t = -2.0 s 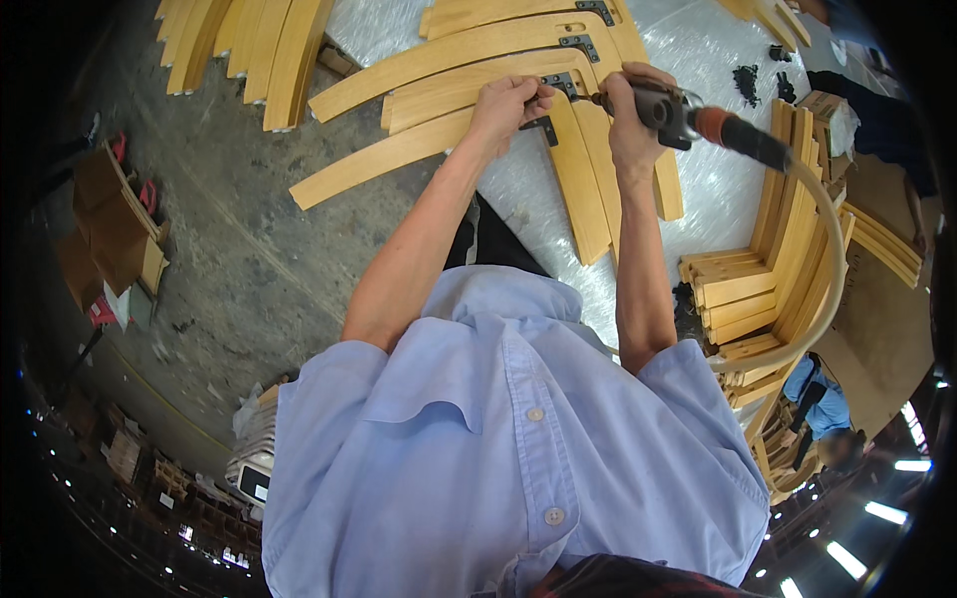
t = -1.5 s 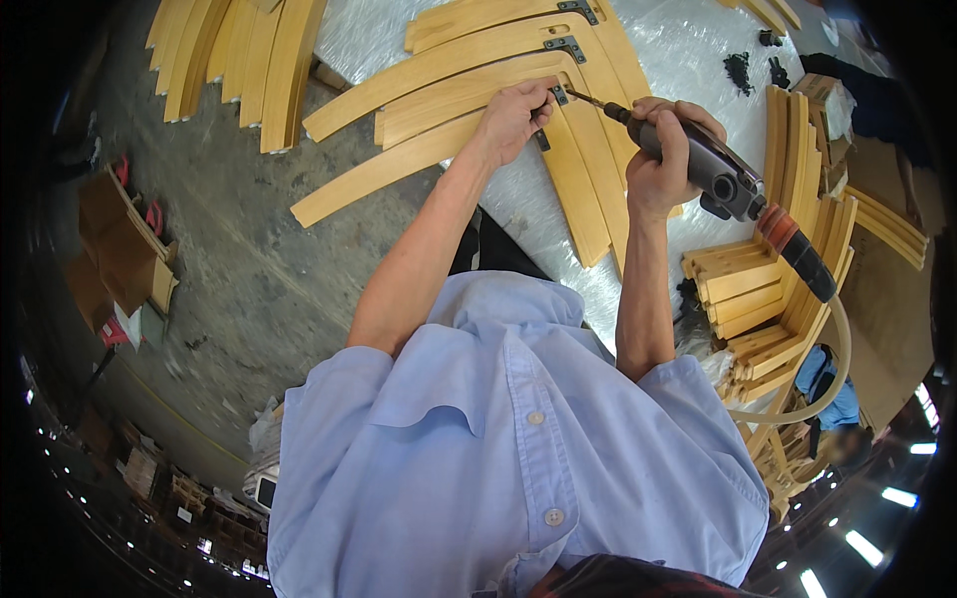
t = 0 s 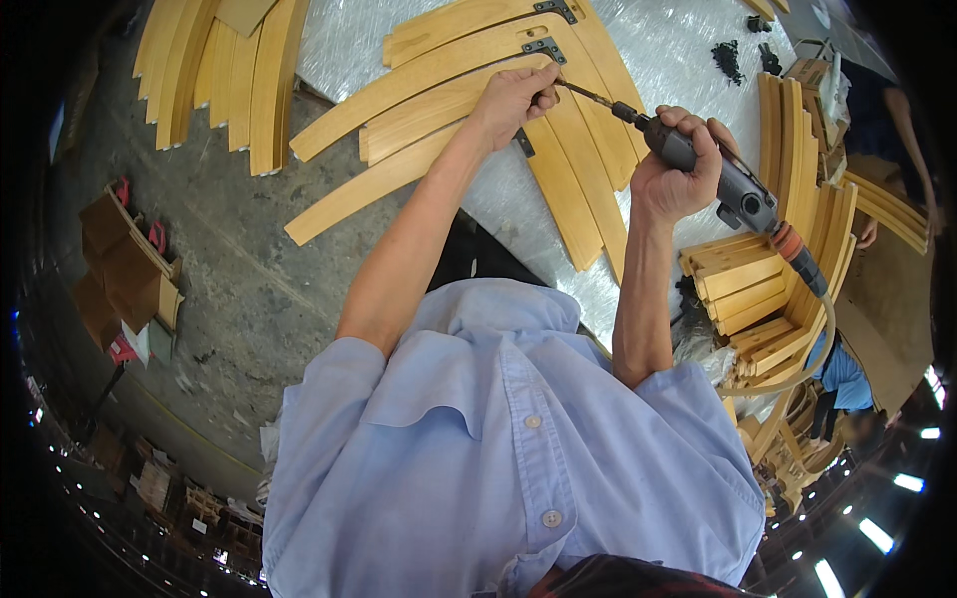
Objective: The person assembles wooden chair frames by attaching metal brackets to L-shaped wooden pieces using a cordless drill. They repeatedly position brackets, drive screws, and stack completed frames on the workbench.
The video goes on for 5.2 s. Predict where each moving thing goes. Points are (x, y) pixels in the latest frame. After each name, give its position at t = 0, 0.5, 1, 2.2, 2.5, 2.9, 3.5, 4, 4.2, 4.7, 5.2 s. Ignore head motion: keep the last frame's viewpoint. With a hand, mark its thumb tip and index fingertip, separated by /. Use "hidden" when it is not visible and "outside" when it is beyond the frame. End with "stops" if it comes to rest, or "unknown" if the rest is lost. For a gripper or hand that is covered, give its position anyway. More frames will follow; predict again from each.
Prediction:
gray pneumatic screwdriver with orange collar: (727, 179) (731, 174) (737, 172) (730, 152) (716, 132) (709, 123) (694, 113) (690, 110) (674, 78) (659, 55) (662, 47)
left hand: (558, 67)/(560, 92) (538, 49)/(551, 75) (536, 56)/(522, 45) (533, 54)/(526, 45) stops
right hand: (697, 133)/(714, 121) (704, 126)/(715, 113) (708, 120)/(725, 111) (693, 103)/(714, 96) (672, 83)/(697, 79) (664, 77)/(688, 71) (644, 68)/(663, 60) (638, 64)/(660, 56) (610, 43)/(630, 33) (592, 31)/(609, 19) (591, 30)/(600, 31)

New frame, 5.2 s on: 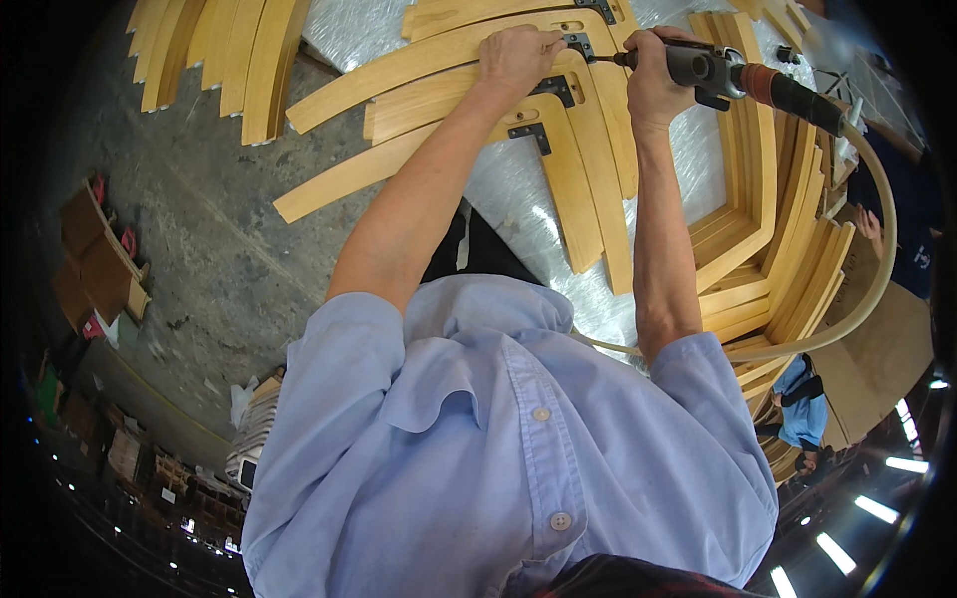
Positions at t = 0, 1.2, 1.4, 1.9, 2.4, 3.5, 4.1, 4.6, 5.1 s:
gray pneumatic screwdriver with orange collar: (706, 70) (770, 181) (764, 177) (770, 179) (779, 179) (777, 141) (768, 122) (743, 96) (739, 95)
handful of small black screws: hidden (564, 80) (568, 79) (576, 78) (576, 54) hidden hidden hidden hidden
left hand: (562, 46)/(559, 38) (577, 57)/(591, 62) (583, 53)/(594, 53) (596, 51)/(605, 64) (603, 26)/(605, 39) (585, 6)/outside stops
right hand: (635, 36)/(645, 40) (736, 121)/(755, 114) (729, 120)/(748, 111) (744, 125)/(757, 115) (762, 125)/(771, 122) (755, 87)/(766, 82) (738, 67)/(754, 64) (702, 44)/(724, 44) (698, 44)/(721, 45)

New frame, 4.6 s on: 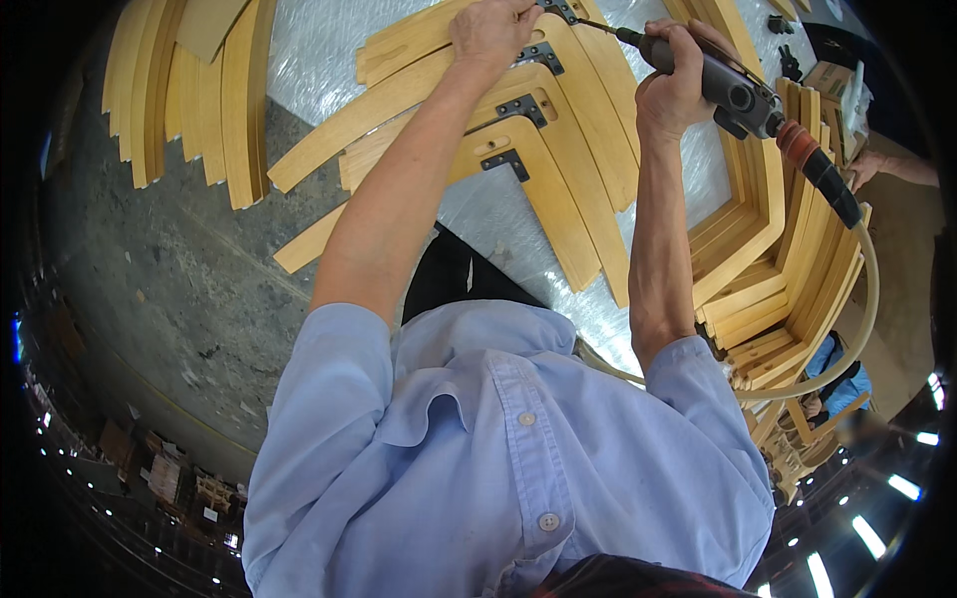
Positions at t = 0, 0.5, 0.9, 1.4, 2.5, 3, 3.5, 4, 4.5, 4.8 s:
gray pneumatic screwdriver with orange collar: (728, 90) (724, 89) (716, 45) (709, 11) (718, 39) (767, 152) (759, 167) (757, 168) (729, 122) (711, 65)
handful of small black screws: hidden hidden hidden hidden hidden (539, 76) (533, 90) (543, 78) (555, 51) (550, 38)
left hand: (544, 8)/(531, 2) (543, 9)/(530, 3) (543, 9)/(529, 4) (543, 9)/(532, 3) (545, 6)/(531, 6) (535, 51)/(554, 57) (538, 57)/(556, 62) (543, 42)/(559, 48) (550, 16)/(568, 19) (549, 8)/(562, 8)
right hand: (673, 34)/(699, 30) (668, 36)/(694, 31) (653, 2)/outside outside outside (714, 82)/(743, 73) (704, 101)/(732, 87) (703, 101)/(728, 90) (676, 58)/(705, 48) (647, 11)/(671, 2)

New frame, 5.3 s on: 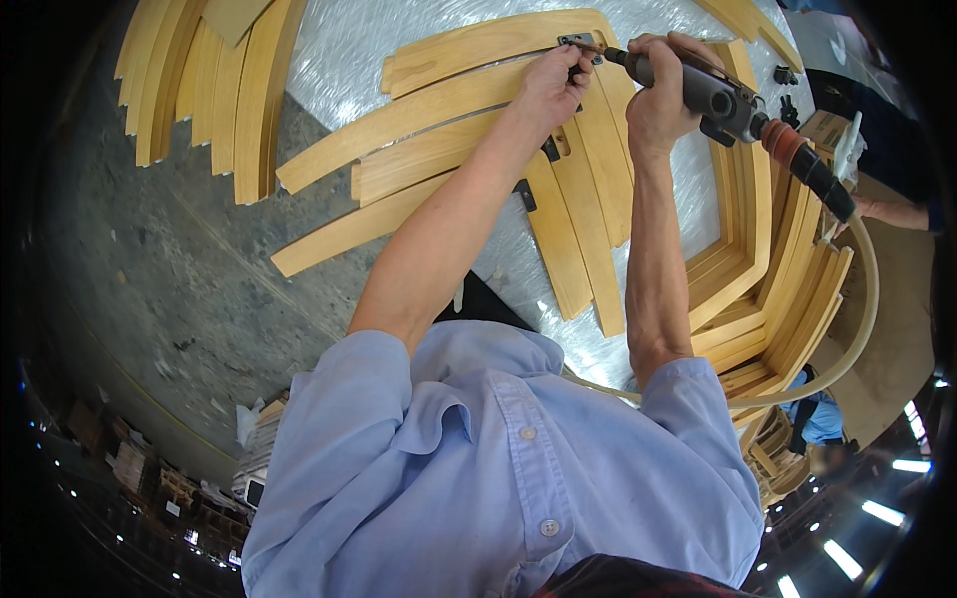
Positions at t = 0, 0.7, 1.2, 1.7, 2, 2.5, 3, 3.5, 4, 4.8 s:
gray pneumatic screwdriver with orange collar: (712, 99) (678, 26) (755, 98) (775, 141) (780, 157) (780, 159) (738, 142) (718, 117) (709, 35) (688, 22)
handful of small black screws: (573, 75) (560, 87) (541, 72) (568, 71) (572, 68) (572, 64) (583, 69) (583, 71) (574, 77) (558, 87)
left hand: (572, 45)/(588, 45) (557, 62)/(571, 73) (547, 40)/(564, 47) (580, 42)/(592, 54) (586, 36)/(601, 50) (590, 36)/(603, 50) (581, 36)/(590, 43) (581, 43)/(591, 47) (594, 68)/(605, 76) (569, 52)/(574, 58)
right hand: (649, 48)/(666, 40) (611, 3)/outside (687, 37)/(701, 28) (731, 82)/(747, 75) (745, 99)/(759, 93) (745, 102)/(758, 95) (702, 82)/(726, 81) (677, 63)/(699, 58) (646, 8)/outside (623, 2)/outside

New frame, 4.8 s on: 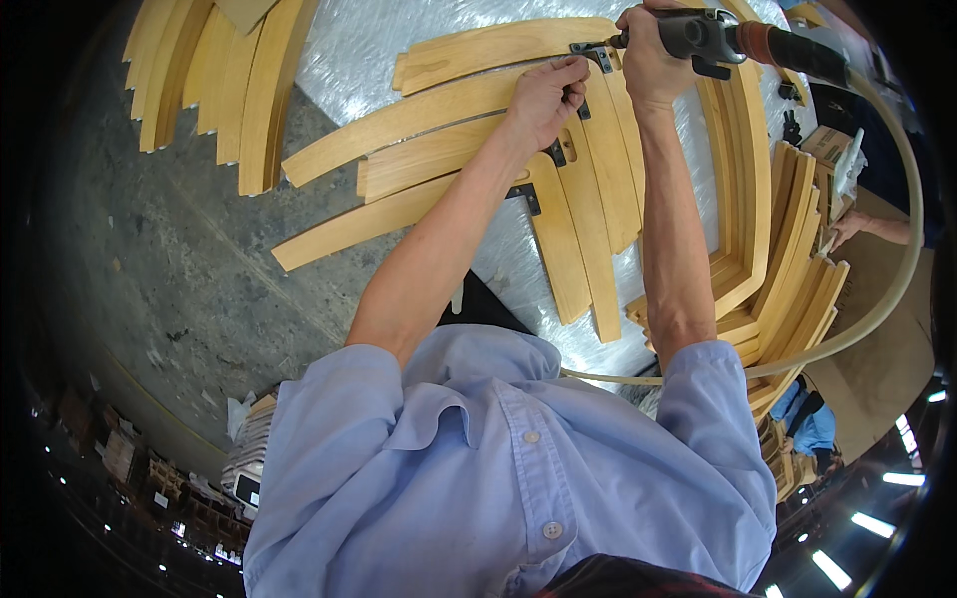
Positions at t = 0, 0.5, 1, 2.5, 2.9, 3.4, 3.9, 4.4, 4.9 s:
gray pneumatic screwdriver with orange collar: (700, 37) (761, 121) (772, 150) (715, 63) (715, 57) (756, 187) (746, 217) (742, 230) (736, 230)
handful of small black screws: (568, 94) (577, 78) (600, 84) hidden (573, 116) (553, 124) (554, 137) stops
left hand: (581, 60)/(586, 66) (580, 40)/(591, 53) (607, 52)/(617, 63) (596, 90)/(606, 97) (576, 91)/(587, 100) (563, 101)/(575, 97) (572, 105)/(583, 113) (566, 106)/(580, 116) (565, 107)/(579, 114)
right hand: (638, 14)/(656, 7) (710, 63)/(732, 57) (731, 91)/(755, 89) (649, 31)/(659, 31) (653, 29)/(659, 30) (715, 125)/(743, 118) (705, 163)/(726, 152) (711, 177)/(728, 166) (698, 174)/(722, 164)

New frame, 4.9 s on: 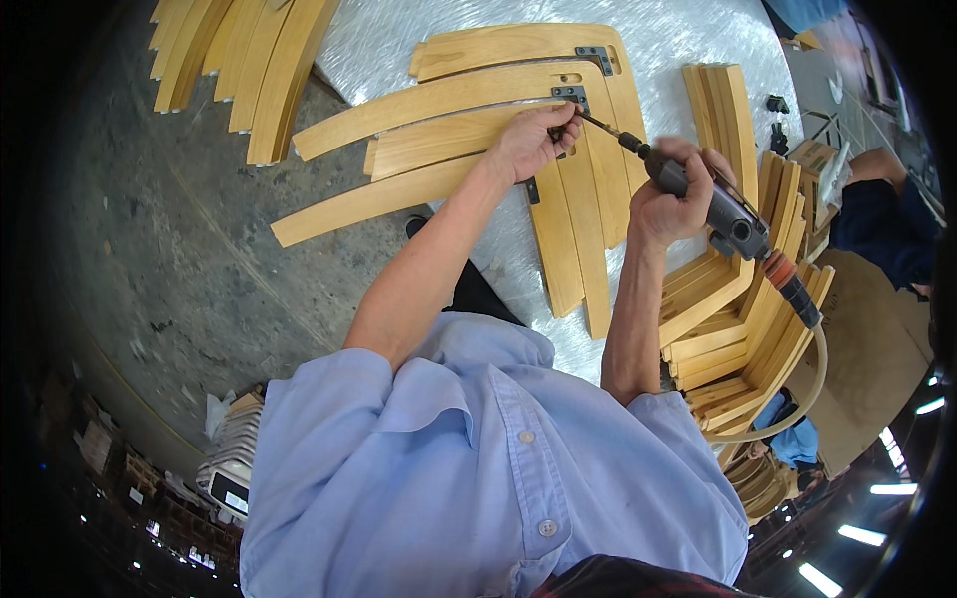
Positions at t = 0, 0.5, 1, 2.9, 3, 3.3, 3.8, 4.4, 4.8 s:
gray pneumatic screwdriver with orange collar: (725, 211) (684, 179) (675, 164) (711, 185) (710, 185) (693, 164) (682, 117) (671, 97) (730, 177)
handful of small black screws: (556, 133) (558, 127) (562, 123) (569, 128) (571, 129) (569, 125) (577, 130) (567, 133) (560, 136)
right hand: (690, 160)/(712, 152) (645, 130)/(669, 123) (632, 116)/(656, 111) (675, 131)/(696, 125) (673, 131)/(694, 125) (653, 117)/(675, 111) (629, 81)/(646, 73) (613, 67)/(627, 60) (687, 122)/(707, 115)

